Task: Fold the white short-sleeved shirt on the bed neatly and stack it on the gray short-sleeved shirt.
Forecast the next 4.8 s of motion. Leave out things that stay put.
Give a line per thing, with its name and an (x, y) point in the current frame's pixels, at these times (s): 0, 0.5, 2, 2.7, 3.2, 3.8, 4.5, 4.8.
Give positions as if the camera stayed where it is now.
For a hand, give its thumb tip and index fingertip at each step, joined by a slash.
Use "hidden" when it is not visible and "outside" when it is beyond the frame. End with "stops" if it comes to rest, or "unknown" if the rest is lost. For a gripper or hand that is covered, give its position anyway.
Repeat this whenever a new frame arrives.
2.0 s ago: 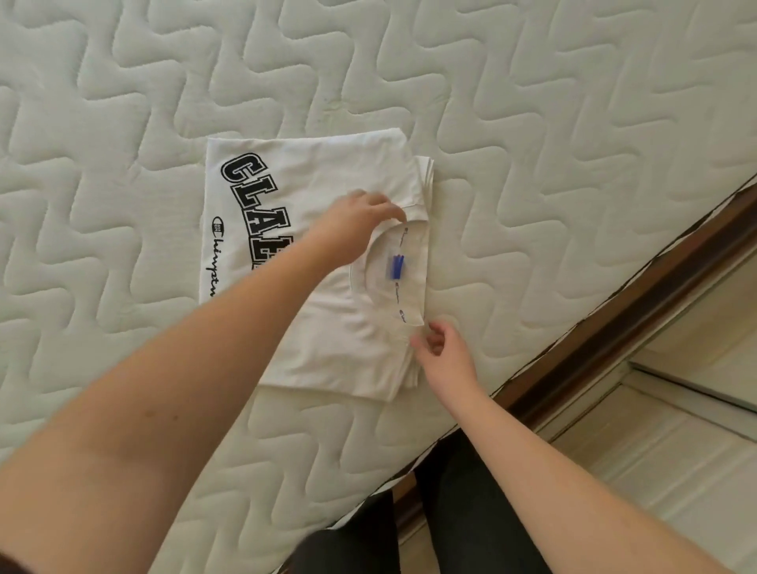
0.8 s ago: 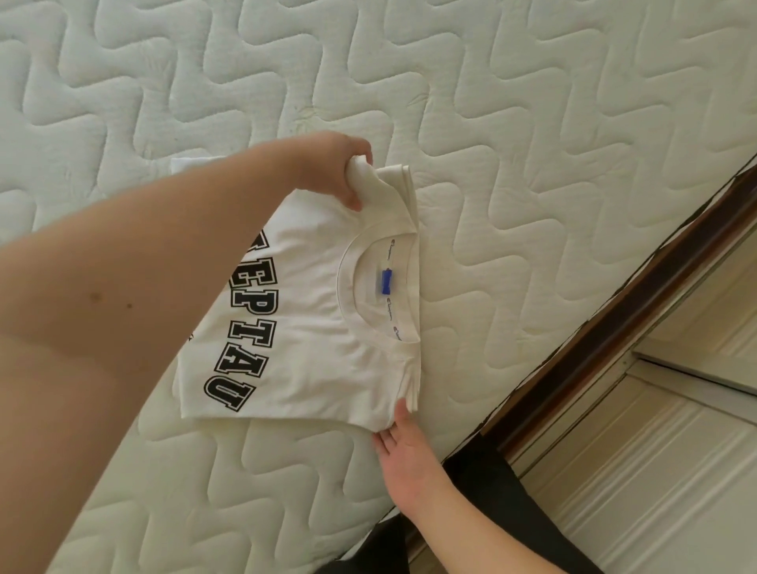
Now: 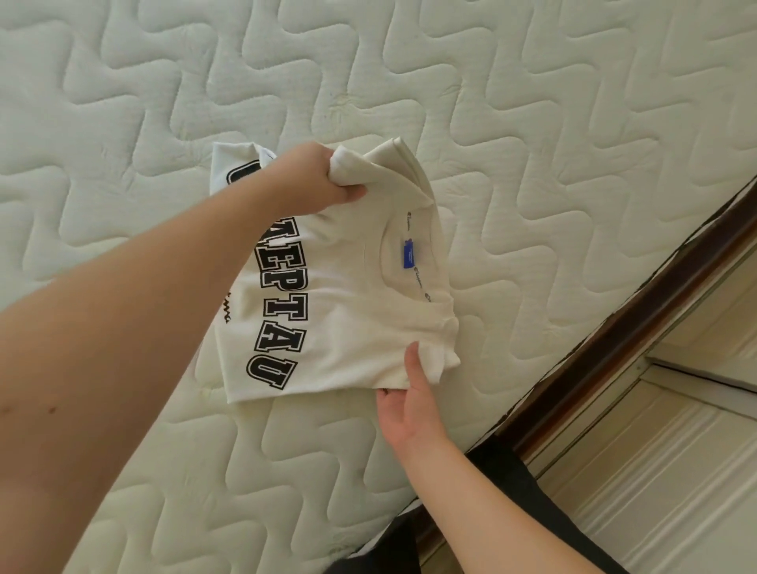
white T-shirt with black lettering: (329, 275) (357, 318) hidden hidden hidden hidden hidden hidden
left hand: (364, 191)/(351, 187) (254, 294)/(255, 284) unknown
right hand: (407, 342)/(399, 336) (469, 317)/(454, 297) unknown

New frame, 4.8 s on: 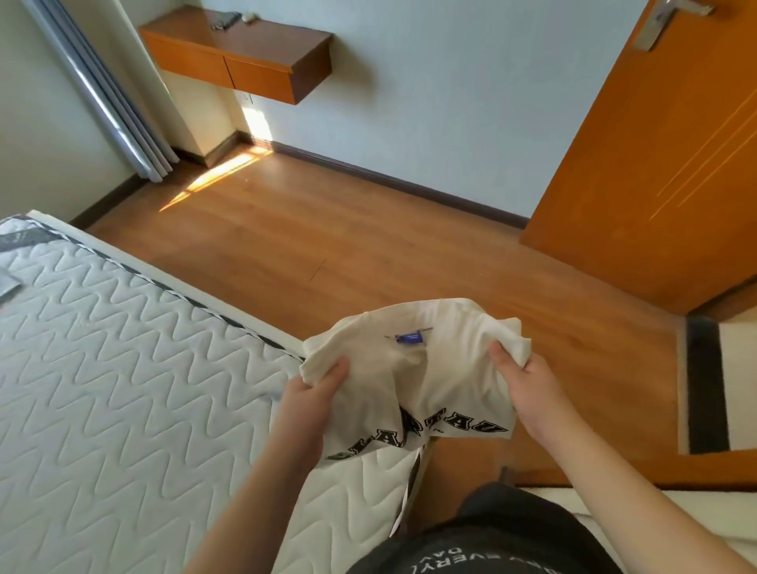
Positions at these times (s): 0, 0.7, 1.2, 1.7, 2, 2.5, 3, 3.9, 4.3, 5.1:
white T-shirt with black lettering: (413, 380) (469, 199) (435, 165) (319, 146) (275, 119) (222, 72) (122, 74) outside outside outside
left hand: (348, 360)/(346, 364) (429, 203)/(415, 220) (397, 170)/(384, 191) (285, 153)/(282, 175) (242, 127)/(242, 146) (189, 79)/(192, 96) (90, 85)/(96, 100) outside outside outside
right hand: (491, 339)/(474, 342) (498, 178)/(489, 195) (453, 140)/(449, 169) (332, 126)/(333, 142) (291, 102)/(291, 114) (233, 63)/(234, 74) (138, 66)/(137, 71) outside outside outside

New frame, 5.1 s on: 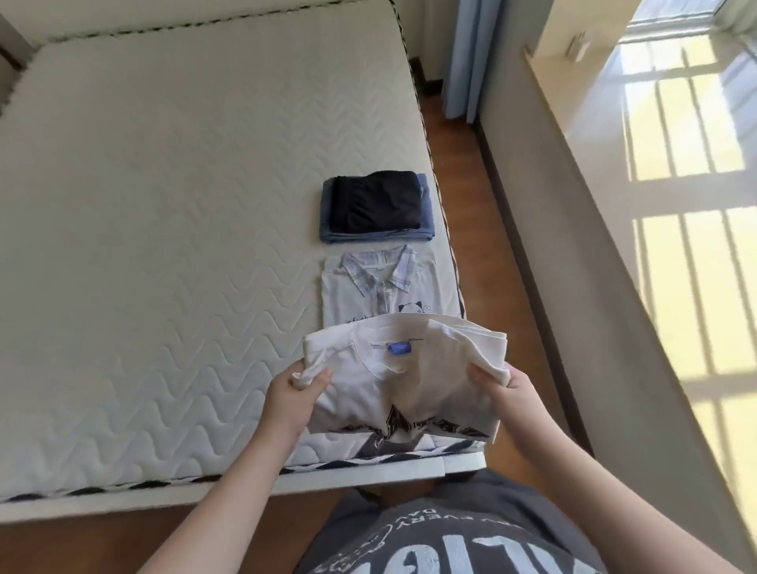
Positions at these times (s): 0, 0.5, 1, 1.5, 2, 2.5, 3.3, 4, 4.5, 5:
white T-shirt with black lettering: (402, 383) (400, 344) (378, 301) (380, 301) (384, 309) stops
left hand: (332, 370)/(331, 364) (331, 340)/(329, 337) (324, 287)/(320, 283) (326, 265)/(324, 259) (326, 267)/(315, 264) (327, 325)/(324, 326) (361, 334)/(351, 314) (355, 282)/(342, 265) (358, 279)/(345, 260) (368, 330)/(357, 314)
right hand: (469, 368)/(465, 371) (458, 322)/(453, 326) (427, 276)/(428, 284) (428, 254)/(428, 255) (431, 254)/(439, 252) (437, 312)/(451, 325) (403, 332)/(413, 311) (397, 277)/(408, 258) (392, 277)/(407, 252) (386, 331)/(393, 310)

